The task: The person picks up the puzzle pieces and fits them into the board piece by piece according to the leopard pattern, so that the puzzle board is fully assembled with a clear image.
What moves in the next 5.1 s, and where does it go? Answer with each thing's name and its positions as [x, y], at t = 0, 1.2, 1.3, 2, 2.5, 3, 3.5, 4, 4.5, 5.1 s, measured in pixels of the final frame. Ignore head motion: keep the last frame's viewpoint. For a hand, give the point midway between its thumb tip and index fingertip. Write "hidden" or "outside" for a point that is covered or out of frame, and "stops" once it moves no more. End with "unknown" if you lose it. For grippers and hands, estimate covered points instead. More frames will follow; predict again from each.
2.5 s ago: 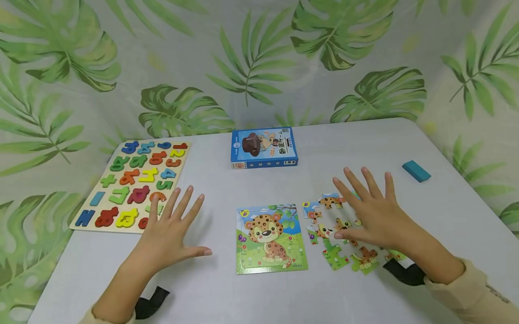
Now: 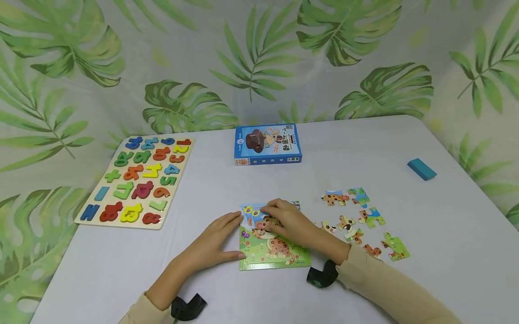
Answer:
puzzle piece with leopard forehead: [335, 199] [335, 199] [335, 199] [335, 199] [334, 197] [308, 200] [271, 215] [266, 214] [265, 213] [270, 213]
right hand: [265, 218] [287, 199] [302, 193] [341, 195] [341, 197] [317, 202] [282, 214] [275, 213] [275, 214] [313, 195]

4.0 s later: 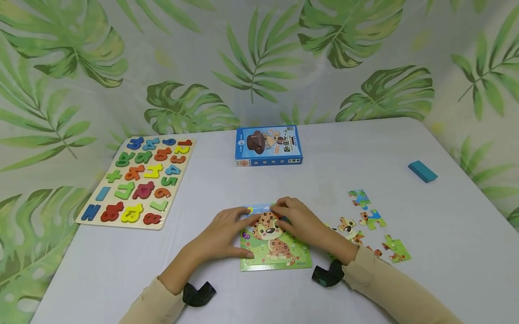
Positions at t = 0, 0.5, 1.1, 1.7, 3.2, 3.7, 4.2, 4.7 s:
puzzle piece with sky and leaves: [359, 197] [359, 197] [359, 197] [359, 197] [301, 215] [292, 215] stops
left hand: [261, 233] [263, 232] [263, 233] [263, 233] [267, 230] [280, 232] [283, 231] [263, 228]
right hand: [276, 214] [275, 215] [314, 196] [360, 191] [305, 216] [290, 217] [287, 219] [300, 213]

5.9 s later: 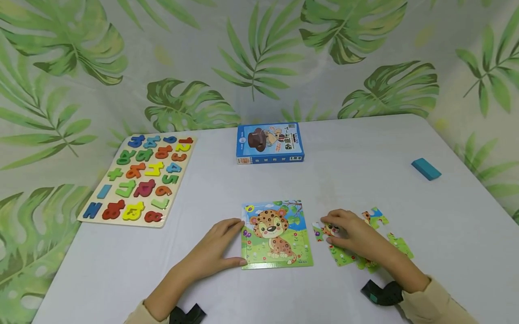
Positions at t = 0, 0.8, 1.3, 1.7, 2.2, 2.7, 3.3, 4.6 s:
puzzle piece with butterfly and leopard cheek: [325, 230] [298, 225] [260, 232] stops
puzzle piece with leopard nose and eye: [351, 226] [351, 226] [351, 226] [351, 226] [351, 226] [351, 226] [351, 226] [311, 227]
right hand: [326, 229] [301, 225] [263, 231] [259, 231] [263, 229] [309, 212] [353, 221] [312, 228]

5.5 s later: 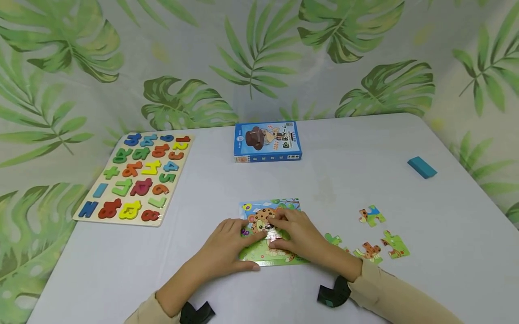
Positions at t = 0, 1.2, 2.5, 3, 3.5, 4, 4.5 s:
puzzle piece with blue sky and grass: [371, 215] [371, 215] [371, 217] [347, 216] [297, 228] [290, 226] [295, 227]
right hand: [272, 231] [351, 206] [366, 217] [344, 217] [292, 230] [284, 228] [291, 229]

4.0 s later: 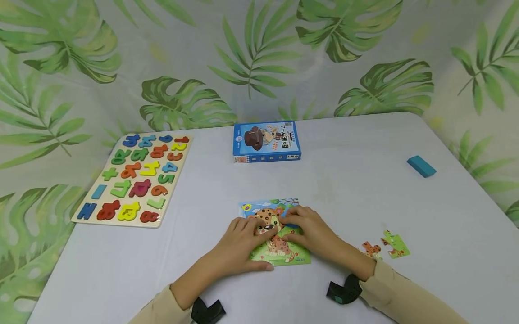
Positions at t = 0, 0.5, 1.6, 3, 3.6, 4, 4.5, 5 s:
green grass corner puzzle piece: hidden hidden [336, 249] [255, 249] stops
left hand: [279, 245] [278, 244] [248, 246] [248, 245] [252, 258] [252, 258] unknown
right hand: [284, 228] [290, 229] [336, 244] [258, 246] [255, 247] [267, 244] [336, 235] [370, 249]

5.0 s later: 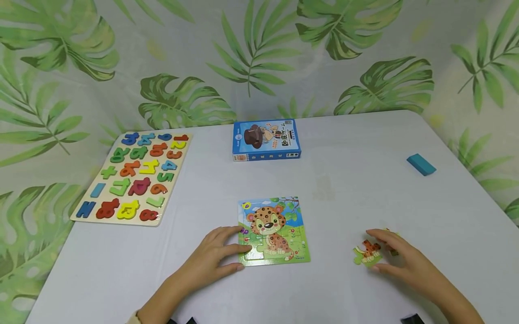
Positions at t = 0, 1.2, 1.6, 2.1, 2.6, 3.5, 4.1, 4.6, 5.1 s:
puzzle piece with leopard body and paws: [367, 253] [355, 251] [317, 243] [276, 247] stops
left hand: [252, 257] [252, 257] [253, 256] [253, 256] [264, 257] [264, 257] unknown
right hand: [370, 248] [352, 251] [312, 243] [275, 247] [272, 248] [281, 240] [357, 228] [395, 238] [392, 238]

